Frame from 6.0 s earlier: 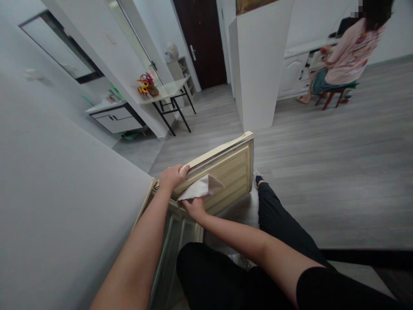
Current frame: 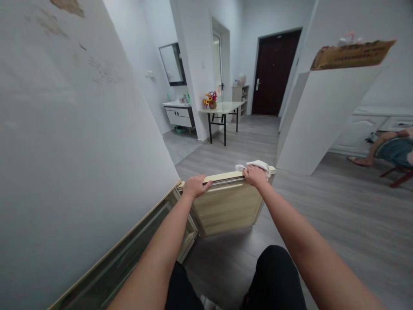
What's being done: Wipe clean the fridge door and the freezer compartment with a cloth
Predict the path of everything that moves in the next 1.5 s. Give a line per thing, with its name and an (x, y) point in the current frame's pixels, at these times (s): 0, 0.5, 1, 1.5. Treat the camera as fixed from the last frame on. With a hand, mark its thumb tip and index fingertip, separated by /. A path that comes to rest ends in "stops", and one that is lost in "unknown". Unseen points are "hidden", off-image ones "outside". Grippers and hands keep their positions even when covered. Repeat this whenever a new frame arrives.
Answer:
white cloth: (257, 166) (269, 170) stops
right hand: (244, 170)/(247, 173) (234, 171)/(244, 176) stops

